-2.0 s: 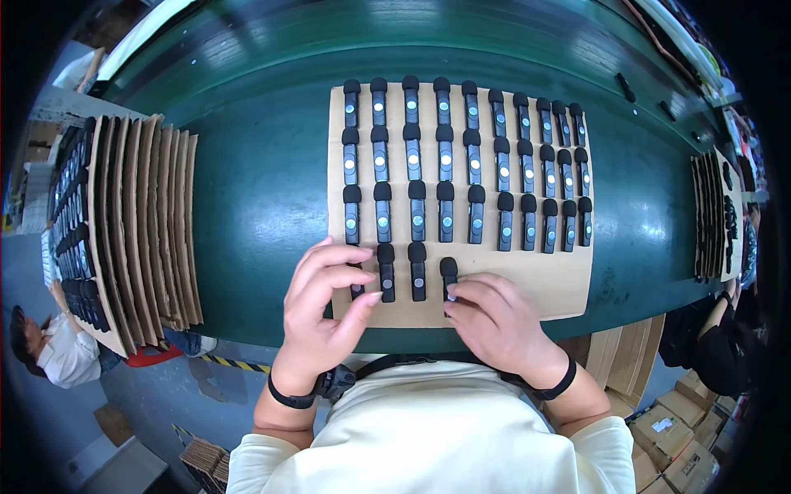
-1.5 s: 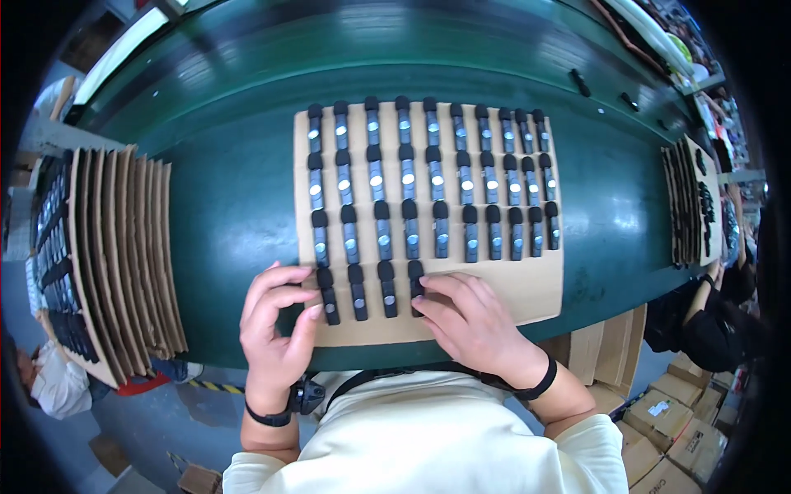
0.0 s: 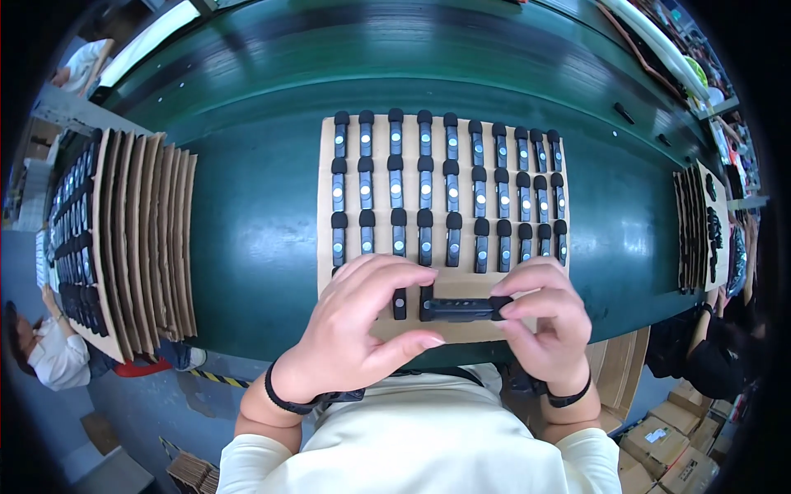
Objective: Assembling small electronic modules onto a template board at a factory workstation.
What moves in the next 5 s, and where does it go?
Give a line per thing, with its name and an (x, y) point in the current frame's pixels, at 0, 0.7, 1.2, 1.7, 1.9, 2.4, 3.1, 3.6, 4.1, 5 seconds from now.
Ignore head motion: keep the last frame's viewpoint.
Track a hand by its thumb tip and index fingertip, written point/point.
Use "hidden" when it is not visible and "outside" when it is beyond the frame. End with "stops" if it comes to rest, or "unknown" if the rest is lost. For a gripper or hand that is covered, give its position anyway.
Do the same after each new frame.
black clip-on microphone: (470, 309) (449, 329) (457, 317) (439, 324) (438, 322) (475, 314) (453, 288) stops
black clip-on microphone: (624, 112) (624, 112) (624, 112) (624, 112) (624, 112) (624, 112) (624, 112) (624, 112) (546, 72) (448, 330)
left hand: (438, 332)/(423, 292) (448, 343)/(435, 312) (443, 327)/(438, 309) (434, 329)/(436, 310) (429, 329)/(436, 309) (399, 322)/(397, 297) (371, 313)/(366, 294) (366, 305)/(362, 286) (369, 300)/(364, 284) (425, 338)/(421, 311)
right hand: (495, 315)/(507, 308) (464, 340)/(482, 310) (458, 312)/(467, 287) (448, 310)/(455, 283) (449, 313)/(452, 285) (468, 330)/(471, 309) (460, 327)/(453, 314) (582, 181)/(582, 158) (554, 85)/(556, 73) (452, 333)/(462, 310)

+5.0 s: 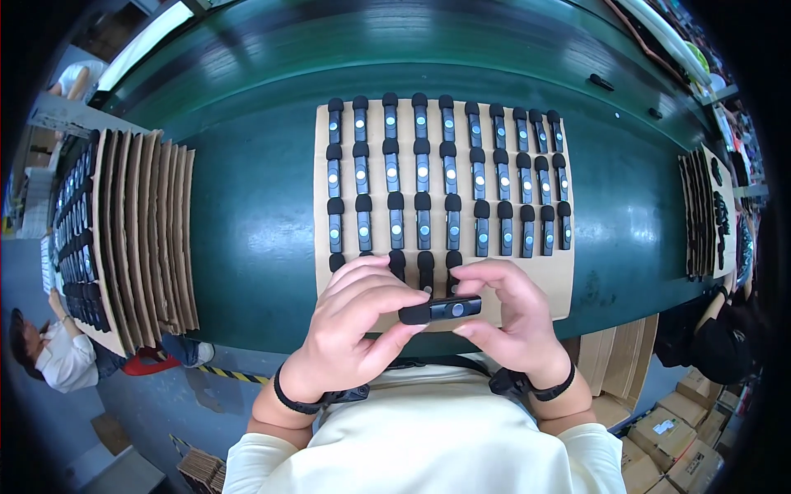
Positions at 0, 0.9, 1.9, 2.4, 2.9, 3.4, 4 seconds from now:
black clip-on microphone: (440, 310) (442, 305) (433, 303) (428, 302) (452, 306) (487, 291) (484, 272)
left hand: (424, 324)/(419, 296) (426, 322)/(433, 293) (425, 322)/(425, 292) (428, 322)/(424, 289) (434, 320)/(431, 297) (403, 309)/(398, 289) (385, 301)/(383, 282)
right hand: (453, 319)/(463, 295) (445, 318)/(454, 292) (445, 318)/(447, 293) (444, 316)/(442, 296) (457, 325)/(464, 301) (492, 325)/(490, 313) (507, 307)/(506, 287)

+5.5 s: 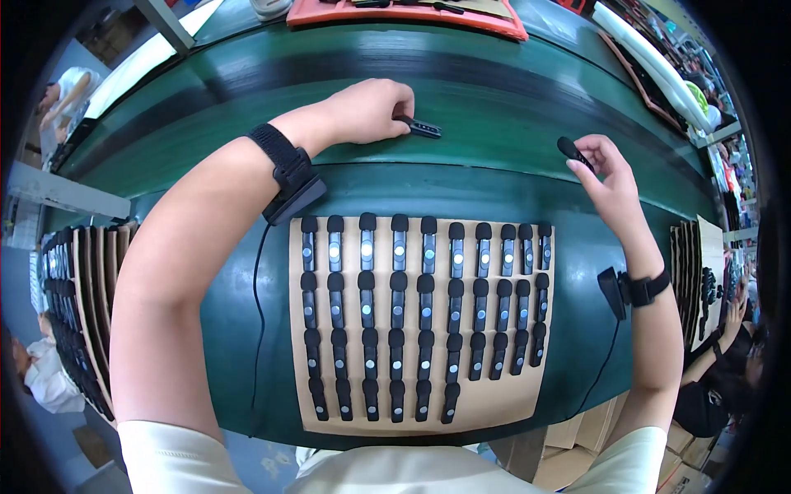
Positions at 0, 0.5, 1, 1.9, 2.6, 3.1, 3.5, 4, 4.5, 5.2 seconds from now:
black clip-on microphone: (418, 126) (357, 387) (366, 444) (371, 439) (371, 440) (395, 432) (417, 437) (439, 438) (453, 437) (488, 397)
black clip-on microphone: (576, 154) (483, 461) (426, 486) (433, 460) (433, 457) (437, 441) (443, 452) (477, 408) (474, 398) (473, 398)
left hand: (405, 129)/(405, 115) (355, 394)/(357, 367) (366, 444)/(361, 435) (372, 441)/(367, 430) (374, 439)/(375, 430) (383, 427)/(397, 420) (405, 432)/(420, 426) (422, 434)/(435, 428) (436, 435)/(451, 429) (454, 439)/(466, 421)
right hand: (570, 165)/(574, 153) (485, 412)/(498, 392) (429, 443)/(439, 431) (433, 434)/(443, 421) (438, 435)/(444, 424) (454, 429)/(446, 421) (453, 435)/(446, 439) (478, 425)/(481, 424) (469, 423)/(476, 412) (485, 422)/(489, 417)

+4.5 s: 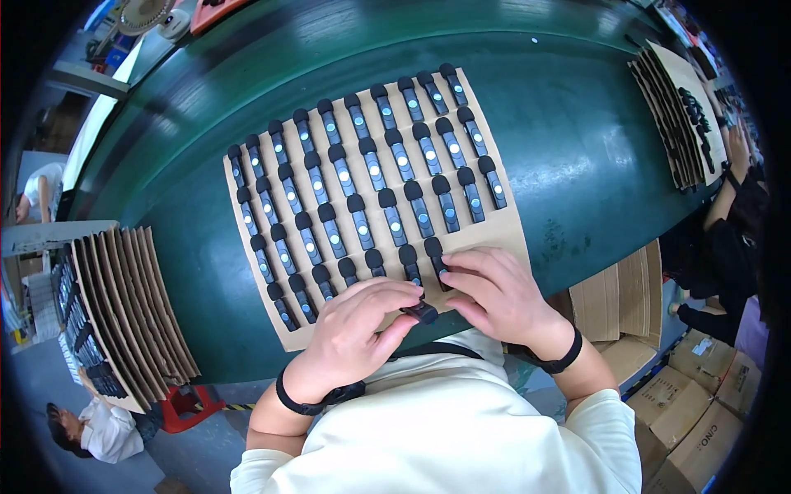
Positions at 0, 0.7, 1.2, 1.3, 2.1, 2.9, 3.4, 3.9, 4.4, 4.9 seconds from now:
black clip-on microphone: (419, 310) (465, 265) (456, 251) stops
black clip-on microphone: hidden hidden (629, 28) (629, 28) (629, 28) (629, 28) (629, 28) (576, 21) (556, 11) (443, 67)
left hand: (409, 319)/(415, 301) (440, 324)/(443, 296) (436, 326)/(440, 299) (430, 340)/(432, 312) unknown
right hand: (454, 302)/(450, 282) (479, 301)/(476, 291) (475, 290)/(469, 274) (479, 291)/(473, 274) (494, 269)/(486, 256) (543, 207)/(535, 188) (588, 94)/(583, 78) (584, 36)/(584, 22) (567, 23)/(570, 18) (524, 101)/(513, 75)

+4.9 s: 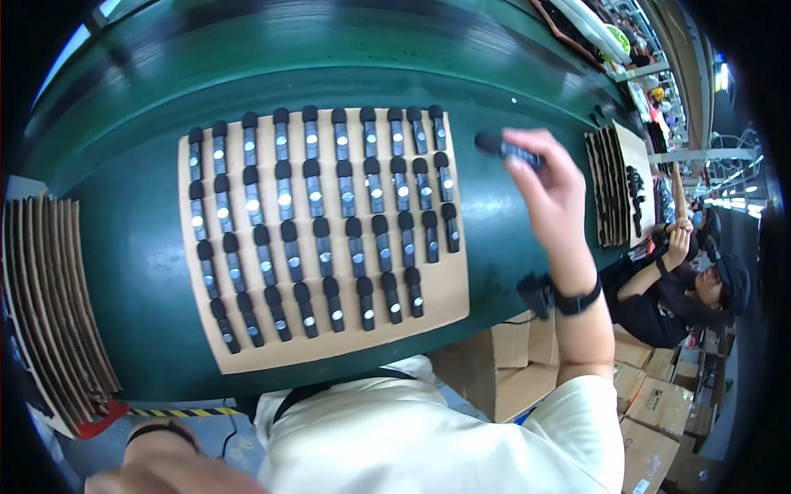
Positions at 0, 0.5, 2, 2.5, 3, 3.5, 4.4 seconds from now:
black clip-on microphone: (508, 149) (353, 405) (430, 314) (435, 281) (440, 284) stops
right hand: (505, 164)/(503, 137) (357, 367)/(356, 337) (420, 325)/(430, 311) (429, 293)/(444, 280) (434, 381)/(450, 360) (107, 82)/(120, 59) outside

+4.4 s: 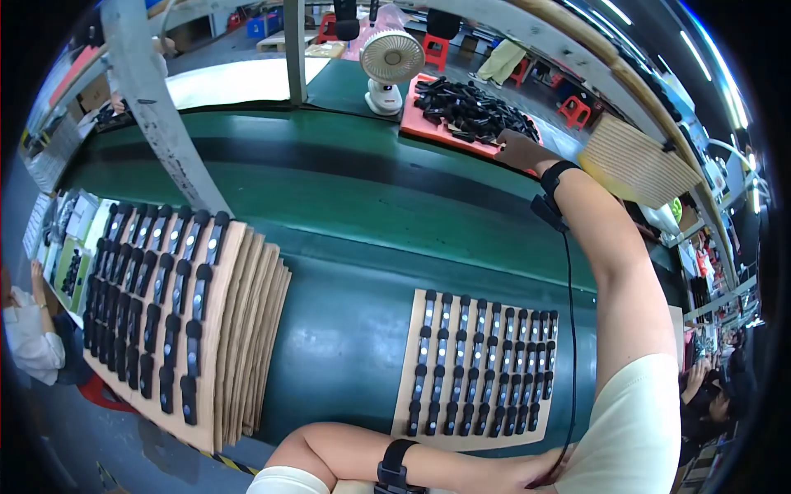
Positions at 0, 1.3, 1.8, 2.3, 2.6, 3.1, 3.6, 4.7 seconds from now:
pair of black clip-on microphones: hidden (478, 141) (601, 293) (587, 355) stops
black clip-on microphone: (629, 297) (629, 297) (629, 297) (629, 297) (629, 297) (583, 261) (557, 428) (514, 456)
left hand: outside/(579, 462) (545, 422)/(550, 395) outside outside outside outside (529, 465)/(541, 438) (493, 467)/(492, 448)
right hand: (496, 157)/(498, 144) (479, 150)/(484, 137) (593, 301)/(600, 292) (581, 359)/(589, 347) (593, 306)/(599, 295) (578, 269)/(582, 264) (550, 433)/(559, 419) (494, 462)/(506, 448)

